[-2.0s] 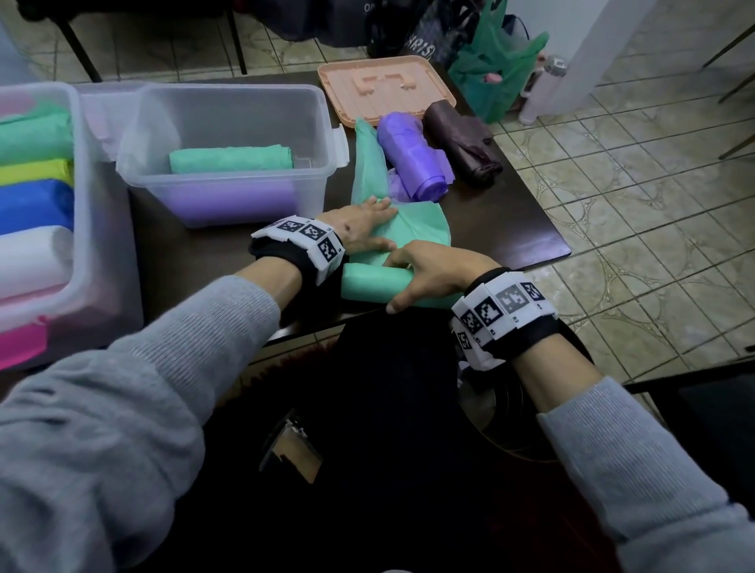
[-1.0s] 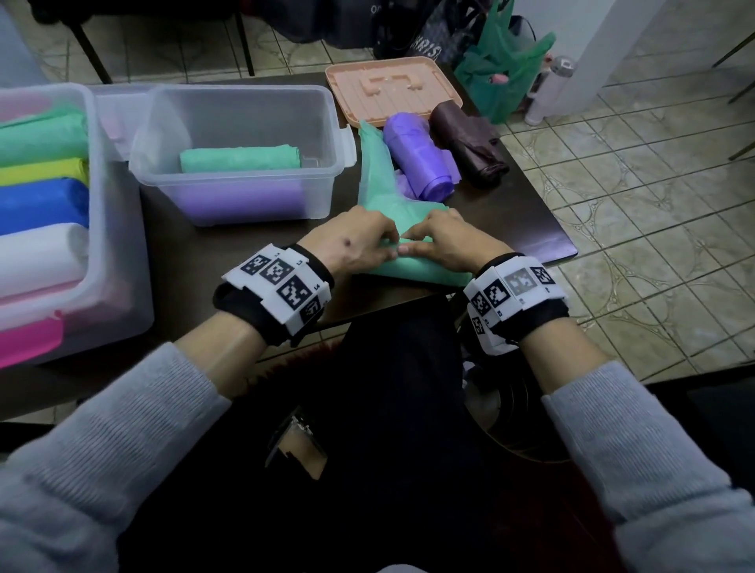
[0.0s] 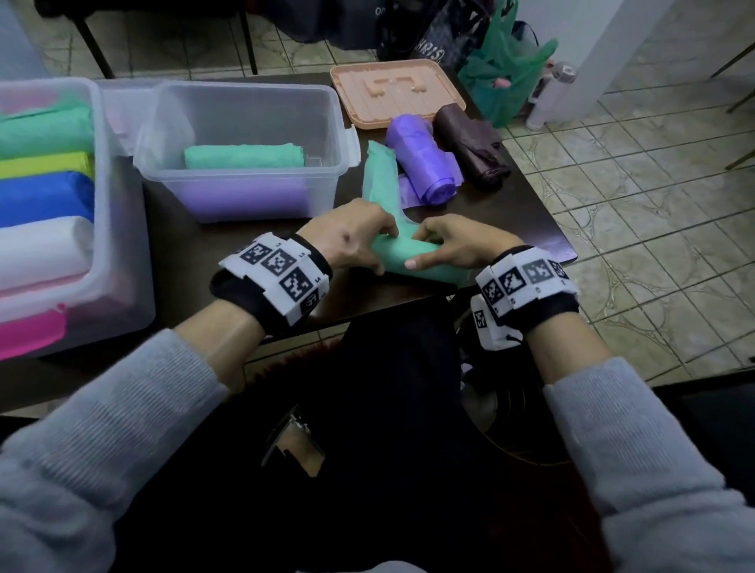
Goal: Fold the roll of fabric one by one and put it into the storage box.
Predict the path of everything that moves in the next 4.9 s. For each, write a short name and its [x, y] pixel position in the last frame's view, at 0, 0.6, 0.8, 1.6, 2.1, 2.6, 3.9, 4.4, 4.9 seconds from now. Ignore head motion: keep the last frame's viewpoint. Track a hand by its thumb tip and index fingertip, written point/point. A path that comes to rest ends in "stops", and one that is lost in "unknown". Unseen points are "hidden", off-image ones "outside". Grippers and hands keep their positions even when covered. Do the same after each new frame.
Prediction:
mint green fabric roll: [410, 254] [399, 257] [396, 255] [390, 258] [403, 255] [394, 244] [385, 253] [381, 255] [353, 265]
left hand: [382, 265]/[394, 225] [373, 257]/[377, 241] [372, 254]/[384, 227] [369, 268]/[380, 251] [365, 263]/[381, 223] [365, 257]/[385, 221] [356, 261]/[364, 226] [358, 256]/[363, 226] [177, 150]/[160, 181]
right hand: [402, 265]/[411, 247] [382, 284]/[391, 235] [380, 279]/[388, 235] [375, 270]/[389, 248] [380, 240]/[384, 238] [370, 251]/[392, 226] [355, 276]/[369, 223] [354, 266]/[362, 241] [324, 270]/[327, 242]

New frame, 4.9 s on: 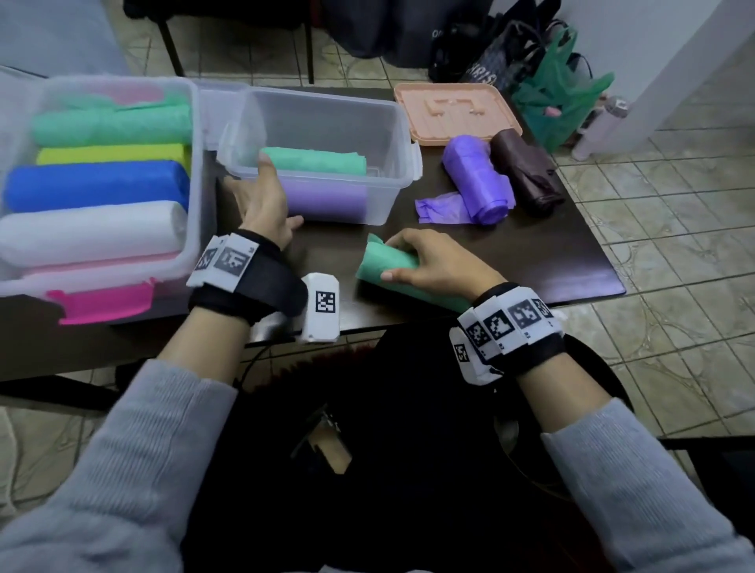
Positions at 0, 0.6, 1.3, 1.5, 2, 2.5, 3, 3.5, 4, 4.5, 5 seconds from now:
mint green fabric roll: [407, 274] [325, 176] [295, 199] [301, 192] [303, 189] [305, 170] stops
purple fabric roll: [477, 180] [477, 180] [477, 180] [477, 180] [477, 180] [477, 180] [477, 180] [477, 180] [477, 180] [474, 170] [463, 201]
left hand: [261, 150]/[238, 177] [263, 205]/[253, 189] [263, 213]/[258, 193] [264, 207]/[257, 188] [266, 206]/[254, 187] [266, 191]/[259, 177] [273, 173]/[262, 172] [272, 167]/[265, 167] [273, 166]/[264, 166] [331, 207]/[331, 219] [408, 267]/[406, 248]
right hand: [380, 276]/[383, 249] [293, 180]/[303, 150] [260, 173]/[269, 176] [302, 151]/[310, 137] [344, 171]/[356, 182] [409, 159]/[413, 156] [402, 151]/[401, 157] [405, 149]/[404, 151] [404, 146]/[405, 150] [457, 166]/[468, 161] [467, 236]/[491, 200]

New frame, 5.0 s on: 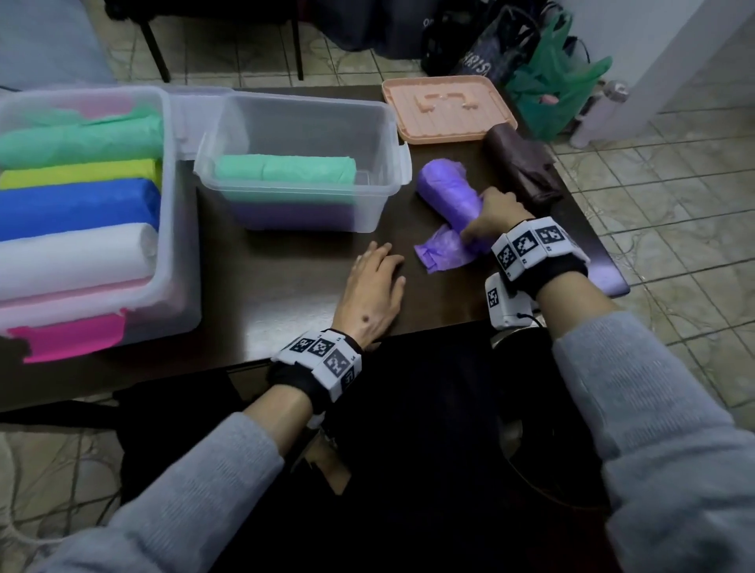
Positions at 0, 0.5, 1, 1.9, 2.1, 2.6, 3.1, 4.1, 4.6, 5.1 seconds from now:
purple fabric roll: [457, 202] [489, 201] [526, 200] [494, 233] [485, 240] [496, 255] [482, 258] [484, 264] [493, 252] [489, 247]
left hand: [400, 275]/[397, 254] [422, 227]/[424, 205] [471, 199]/[435, 229] [480, 243]/[463, 212] [485, 207]/[454, 194] [505, 136]/[482, 104] [479, 155]/[484, 152] [477, 240]/[486, 238] [444, 257]/[483, 227] [442, 243]/[474, 219]
right hand: [461, 239]/[486, 200] [489, 199]/[475, 206] [524, 211]/[505, 188] [531, 239]/[524, 216] [512, 261]/[496, 218] [495, 286]/[484, 245] [496, 295]/[493, 242] [474, 276]/[475, 256] [491, 242]/[501, 231] [483, 253]/[486, 231]

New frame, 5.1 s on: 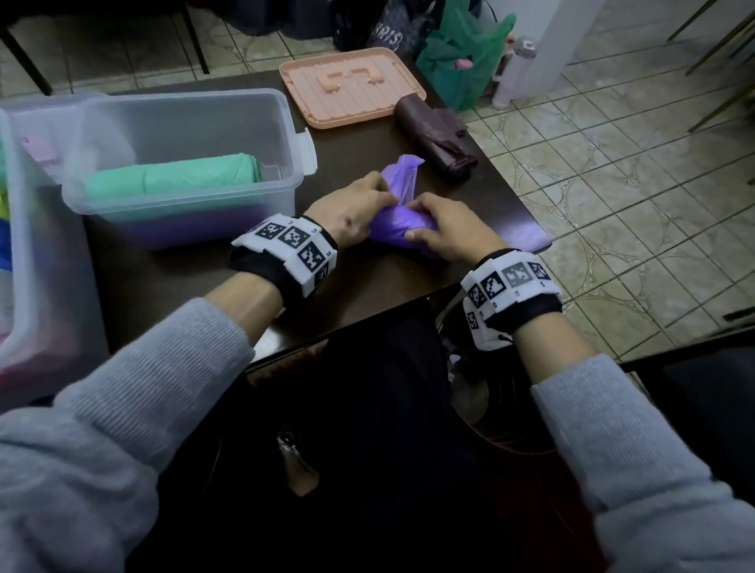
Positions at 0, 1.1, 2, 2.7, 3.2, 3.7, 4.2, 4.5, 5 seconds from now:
purple fabric roll: [406, 225] [402, 230] [383, 244] [332, 232] [178, 140] [171, 146] [168, 132] [179, 137] [179, 137]
small clear plastic storage box: [186, 167] [186, 167] [186, 167] [185, 162] [189, 172] [183, 170] [179, 161] [173, 158] [183, 163]
left hand: [364, 228]/[393, 197] [369, 240]/[379, 202] [351, 217]/[324, 209] [167, 203]/[160, 204] [178, 250]/[179, 233] [183, 248]/[176, 230] [180, 240]/[179, 225] [182, 226]/[174, 219] [170, 197]/[148, 196]
right hand: [406, 231]/[407, 208] [406, 233]/[408, 213] [368, 266]/[373, 227] [288, 252]/[295, 219] [145, 175]/[126, 119] [144, 166]/[120, 125] [131, 139]/[134, 121] [272, 109]/[268, 56] [291, 143]/[305, 120]

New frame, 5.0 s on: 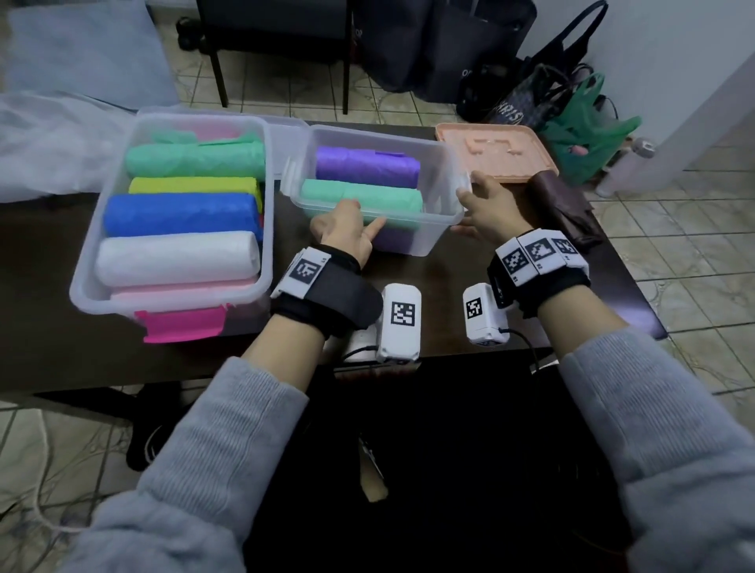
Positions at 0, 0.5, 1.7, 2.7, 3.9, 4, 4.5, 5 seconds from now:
dark brown fabric roll: [564, 209] [564, 209] [527, 231] [509, 259] [493, 315] [494, 316] [489, 317] [486, 314]
left hand: [363, 211]/[340, 206] [393, 223]/[364, 235] [500, 303]/[487, 268] [456, 232]/[477, 271] [521, 148]/[525, 145] [526, 142]/[533, 129] [505, 274]/[502, 254] [496, 276]/[499, 237]
right hand: [457, 190]/[467, 175] [465, 190]/[467, 179] [542, 267]/[554, 246] [526, 281]/[528, 246] [502, 348]/[494, 301] [504, 350]/[493, 302] [492, 358]/[495, 301] [495, 348]/[487, 299]

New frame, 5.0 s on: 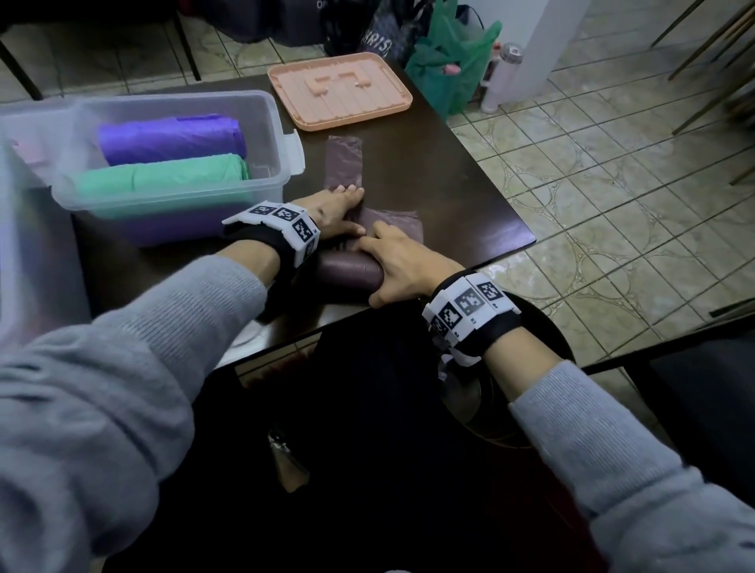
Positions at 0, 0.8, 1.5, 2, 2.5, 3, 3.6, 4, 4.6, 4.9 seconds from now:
dark brown fabric roll: [363, 269] [371, 258] [369, 237] [364, 234] [370, 242] [369, 242] [373, 233] [366, 227] [366, 229] [379, 239]
left hand: [362, 227]/[357, 183] [367, 231]/[363, 185] [349, 259]/[362, 236] [344, 243]/[355, 223] [346, 246]/[355, 230] [348, 240]/[356, 221] [333, 256]/[349, 220] [338, 253]/[342, 214] [341, 229]/[353, 209] [338, 247]/[354, 211]
right hand: [369, 304]/[354, 254] [367, 284]/[368, 247] [368, 235]/[366, 222] [360, 246]/[367, 217] [362, 258]/[364, 233] [371, 237]/[376, 235] [383, 216]/[372, 209] [364, 247]/[367, 214] [362, 229]/[361, 218] [364, 223]/[372, 204]

